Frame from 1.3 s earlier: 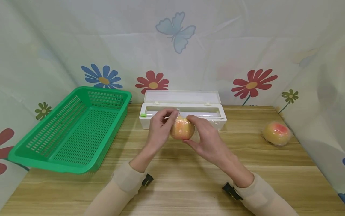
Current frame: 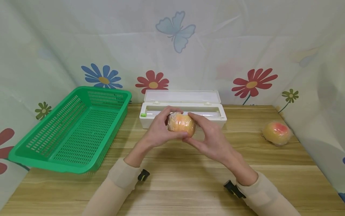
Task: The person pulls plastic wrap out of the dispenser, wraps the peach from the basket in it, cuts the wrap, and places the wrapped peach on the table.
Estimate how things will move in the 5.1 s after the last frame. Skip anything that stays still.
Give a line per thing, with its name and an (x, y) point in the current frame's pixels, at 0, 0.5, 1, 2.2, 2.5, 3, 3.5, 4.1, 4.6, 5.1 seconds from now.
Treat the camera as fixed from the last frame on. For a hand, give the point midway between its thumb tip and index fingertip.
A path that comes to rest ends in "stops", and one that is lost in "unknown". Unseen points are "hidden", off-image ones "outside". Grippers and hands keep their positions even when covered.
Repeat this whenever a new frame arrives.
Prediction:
plastic-wrapped peach: (182, 125) (173, 115) (175, 115) (179, 119) (183, 123) (187, 130) (192, 134) (191, 131) (188, 122) (184, 124)
left hand: (188, 123) (177, 109) (177, 109) (182, 112) (186, 115) (190, 121) (194, 124) (192, 121) (185, 112) (187, 115)
right hand: (188, 126) (193, 125) (189, 126) (213, 111) (217, 108) (211, 110) (205, 116) (202, 117) (196, 121) (192, 123)

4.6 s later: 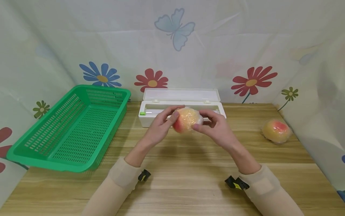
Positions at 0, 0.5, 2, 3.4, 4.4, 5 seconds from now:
plastic-wrapped peach: (187, 121) (184, 122) (180, 119) (183, 124) (185, 122) (190, 122)
left hand: (184, 110) (186, 114) (180, 109) (188, 116) (184, 113) (191, 112)
right hand: (195, 119) (191, 122) (193, 121) (188, 125) (189, 125) (194, 122)

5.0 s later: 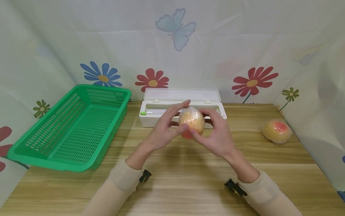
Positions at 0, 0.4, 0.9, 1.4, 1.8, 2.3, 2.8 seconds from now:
plastic-wrapped peach: (191, 122) (190, 125) (190, 127) (200, 132) (220, 136) (250, 145) hidden
left hand: (192, 112) (192, 121) (193, 122) (191, 120) (187, 127) (177, 130) unknown
right hand: (195, 122) (195, 119) (189, 130) (198, 132) (216, 132) (248, 139) unknown

